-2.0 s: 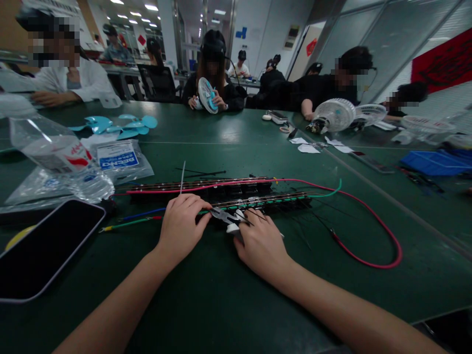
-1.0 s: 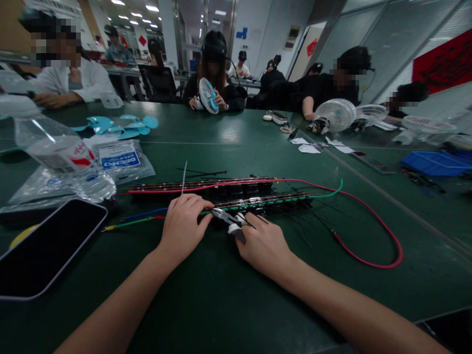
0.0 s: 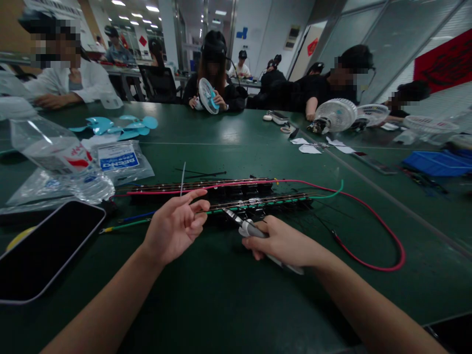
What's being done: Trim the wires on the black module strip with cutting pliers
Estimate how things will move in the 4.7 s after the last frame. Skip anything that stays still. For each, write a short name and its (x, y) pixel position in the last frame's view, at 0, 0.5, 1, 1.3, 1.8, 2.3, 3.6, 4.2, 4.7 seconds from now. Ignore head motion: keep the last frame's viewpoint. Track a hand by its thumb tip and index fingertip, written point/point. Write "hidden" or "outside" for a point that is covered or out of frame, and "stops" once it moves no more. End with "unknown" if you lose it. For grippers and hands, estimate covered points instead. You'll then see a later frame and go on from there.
white and gray cutting pliers: (251, 231) (254, 246) (257, 243) (253, 242) (243, 245) (241, 242) (237, 241) stops
left hand: (193, 195)/(206, 191) (234, 260)/(236, 266) (228, 284)/(228, 298) (225, 248)/(226, 254) (204, 211)/(209, 206) (211, 215)/(212, 209) (209, 215)/(209, 208) (208, 216)/(209, 208) (212, 220)/(219, 202)
right hand: (242, 241)/(254, 256) (251, 256)/(257, 274) (259, 250)/(271, 272) (253, 245)/(261, 268) (246, 241)/(237, 265) (243, 238)/(236, 260) (237, 230)/(242, 252) (235, 234)/(247, 252) (233, 236)/(246, 254)

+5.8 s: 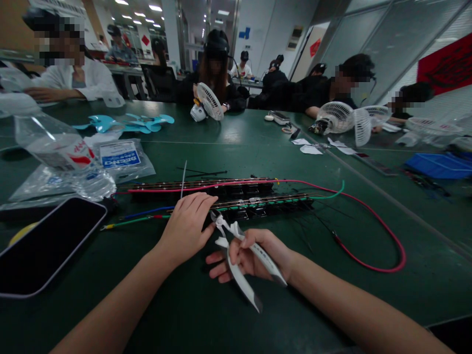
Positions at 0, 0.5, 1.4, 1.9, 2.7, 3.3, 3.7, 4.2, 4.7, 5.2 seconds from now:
white and gray cutting pliers: (235, 246) (234, 246) (226, 253) (225, 252) (226, 252) (226, 258) stops
right hand: (244, 242)/(232, 258) (233, 225)/(222, 251) (232, 222)/(205, 254) (232, 224)/(207, 255) (232, 225)/(210, 256) (228, 261)/(204, 259) (232, 261)/(206, 255) (234, 257)/(204, 252) (235, 257)/(203, 253) (236, 248)/(211, 253)

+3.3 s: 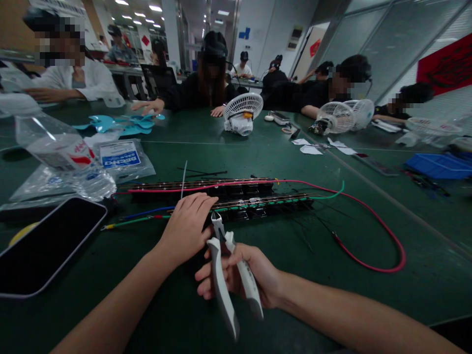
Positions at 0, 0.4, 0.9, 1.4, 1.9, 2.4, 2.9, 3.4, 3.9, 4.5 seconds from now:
left hand: (210, 221)/(219, 201) (209, 221)/(218, 200) (209, 221)/(219, 201) (208, 221)/(218, 201) (210, 221)/(218, 202) (211, 220)/(219, 202) (211, 220)/(219, 202) (210, 221)/(218, 203) (208, 220)/(218, 202) (219, 245)/(233, 239)
right hand: (228, 261)/(204, 259) (232, 261)/(206, 255) (234, 257)/(204, 252) (235, 257)/(203, 253) (236, 248)/(211, 253) (230, 229)/(216, 253) (231, 225)/(218, 255) (229, 240)/(213, 260) (226, 241)/(202, 259) (223, 236)/(216, 254)

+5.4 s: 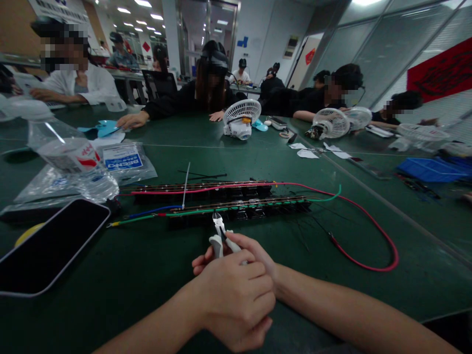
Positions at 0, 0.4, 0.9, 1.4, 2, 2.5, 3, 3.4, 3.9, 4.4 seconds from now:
white and gray cutting pliers: (226, 252) (227, 252) (236, 247) (239, 244) (238, 244) (236, 242) (242, 248) (244, 251) (245, 253) (242, 252)
left hand: (270, 316)/(263, 303) (267, 314)/(260, 307) (250, 301)/(253, 286) (211, 213)/(218, 203) (213, 214)/(217, 208) (216, 216)/(219, 209) (217, 221)/(223, 212) (217, 222)/(223, 214) (218, 224)/(224, 216) (216, 221)/(222, 214)

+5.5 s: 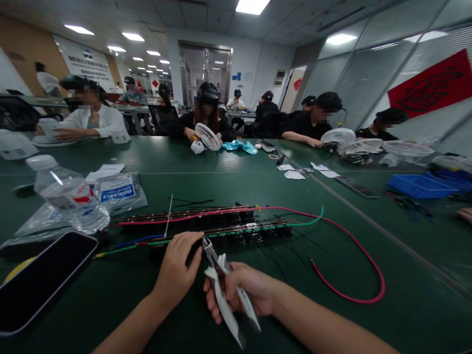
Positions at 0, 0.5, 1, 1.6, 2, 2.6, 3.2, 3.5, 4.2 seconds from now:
white and gray cutting pliers: (222, 278) (223, 278) (226, 279) (225, 277) (227, 280) (234, 273) (233, 261) (233, 263) (235, 265)
small black cable tie piece: hidden hidden hidden hidden hidden (209, 258) (203, 250) stops
left hand: (198, 247)/(204, 236) (193, 250)/(196, 239) (190, 249)/(193, 238) (187, 245)/(190, 236) (193, 248)/(200, 238) (205, 256)/(214, 255) (205, 254)/(209, 251) (205, 256)/(207, 258) (202, 257)/(206, 259)
right hand: (227, 296)/(205, 289) (228, 292)/(207, 288) (233, 293)/(213, 292) (234, 291)/(214, 295) (234, 296)/(208, 293) (240, 289)/(219, 281) (236, 277)/(230, 265) (237, 274)/(231, 261) (240, 278)/(234, 265)

